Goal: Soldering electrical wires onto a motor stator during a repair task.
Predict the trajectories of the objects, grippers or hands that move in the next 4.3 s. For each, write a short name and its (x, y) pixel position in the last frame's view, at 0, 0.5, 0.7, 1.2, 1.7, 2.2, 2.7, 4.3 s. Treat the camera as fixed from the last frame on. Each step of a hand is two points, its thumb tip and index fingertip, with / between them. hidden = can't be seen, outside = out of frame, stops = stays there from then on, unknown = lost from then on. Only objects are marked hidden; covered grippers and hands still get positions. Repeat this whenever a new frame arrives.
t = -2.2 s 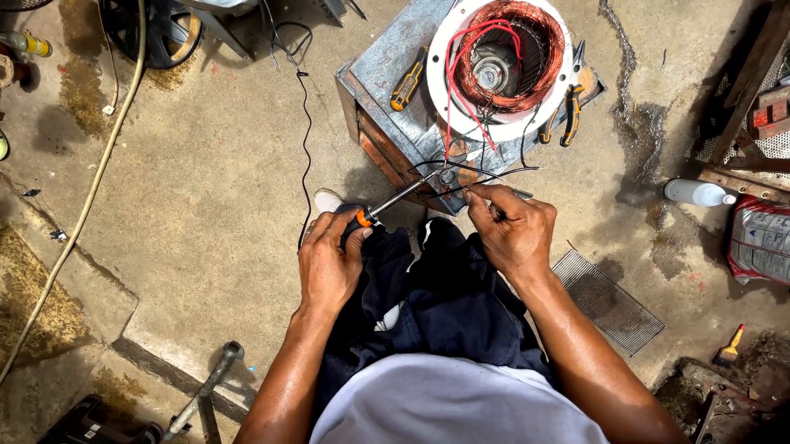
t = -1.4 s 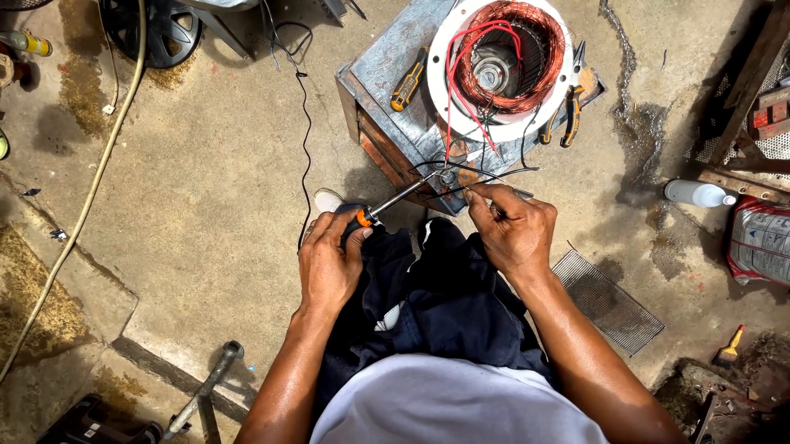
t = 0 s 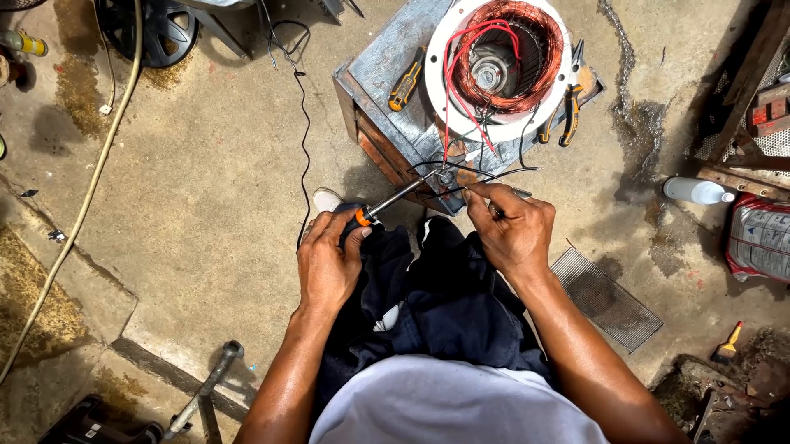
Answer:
thin solder wire: (463, 187) (464, 186) (463, 187) (464, 187) (462, 186) (461, 186) (461, 186) (479, 193)
right hand: (472, 193)/(466, 189) (471, 193)/(466, 191) (471, 193)/(465, 191) (472, 191)/(465, 189) (470, 193)/(464, 189) (468, 193)/(462, 190) (469, 192)/(464, 190) (487, 202)/(486, 196)

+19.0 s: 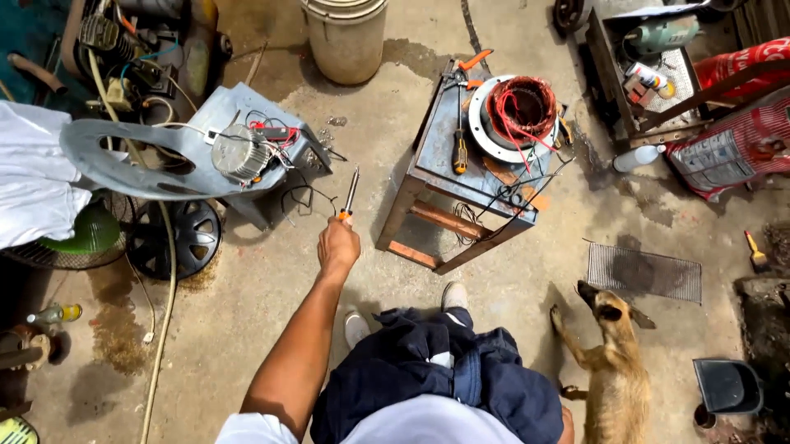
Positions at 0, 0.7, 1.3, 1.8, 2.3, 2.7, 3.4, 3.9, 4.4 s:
soldering iron with orange and black handle: (346, 211) (418, 252) (450, 252) (466, 245) (469, 240) (469, 238) stops
thin solder wire: hidden (552, 282) (565, 257) (567, 233) (557, 230) stops
left hand: (343, 223)/(342, 227) (419, 268)/(417, 264) (447, 268)/(446, 265) (463, 257)/(459, 254) (469, 250)/(464, 245) (468, 244)/(462, 240) stops
right hand: (548, 431)/(551, 410) (558, 293)/(558, 290) (567, 262)/(569, 259) (573, 243)/(576, 241) (561, 236)/(564, 235) stops

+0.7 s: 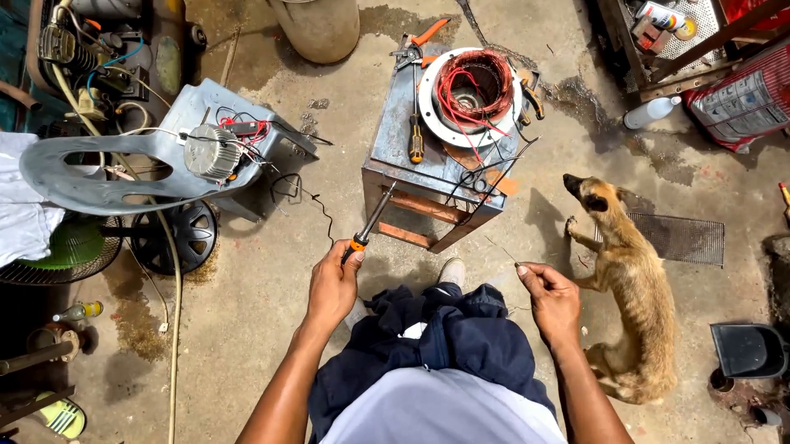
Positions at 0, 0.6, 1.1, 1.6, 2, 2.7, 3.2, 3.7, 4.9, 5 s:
soldering iron with orange and black handle: (360, 239) (396, 236) (417, 227) (419, 222) stops
thin solder wire: (512, 260) (523, 234) (525, 208) (514, 205) (515, 204) (511, 201) (509, 203) (511, 207) stops
left hand: (361, 257)/(361, 252) (392, 254)/(394, 250) (413, 241)/(412, 237) (417, 233)/(415, 227) (416, 227)/(412, 221) stops
right hand: (518, 272)/(518, 269) (525, 239)/(527, 236) (531, 219)/(534, 216) (519, 211)/(521, 210) (519, 209)/(521, 208) (517, 208)/(519, 204) stops

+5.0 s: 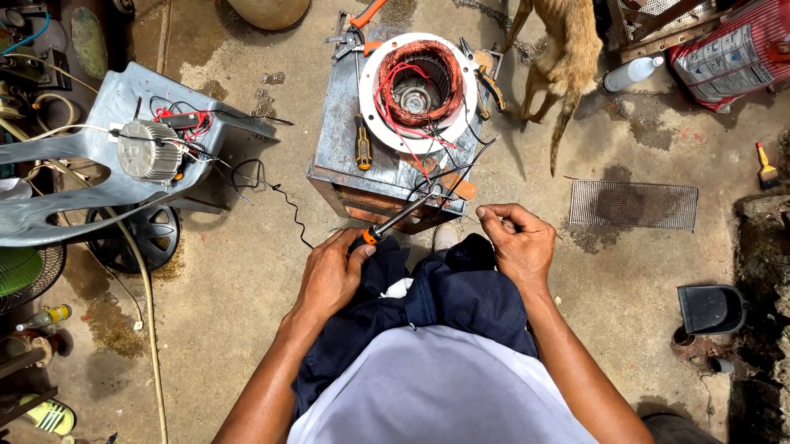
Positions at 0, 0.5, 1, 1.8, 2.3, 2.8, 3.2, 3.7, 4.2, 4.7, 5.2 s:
soldering iron with orange and black handle: (374, 233) (374, 233) (374, 232) (374, 233) (374, 234) (374, 235) (374, 236) (373, 236) (368, 233) (369, 233) (394, 218)
thin solder wire: (476, 220) (477, 219) (474, 217) (474, 216) (473, 217) (473, 217) (472, 218) (470, 219) (470, 218) (468, 215) (511, 269)
left hand: (369, 247)/(368, 237) (369, 248)/(369, 239) (369, 248)/(369, 240) (369, 249)/(369, 240) (369, 248)/(369, 240) (368, 249)/(369, 241) (368, 249)/(368, 241) (371, 249)/(367, 240) (367, 247)/(360, 235) (367, 247)/(359, 237) (394, 235)/(389, 220)
right hand: (481, 217)/(482, 214) (480, 216)/(482, 213) (478, 217)/(479, 214) (478, 216)/(478, 214) (477, 217)/(477, 214) (477, 216)/(477, 213) (478, 215)/(478, 213) (476, 216)/(476, 214) (475, 217)/(475, 215) (473, 217)/(473, 214) (515, 265)/(516, 263)

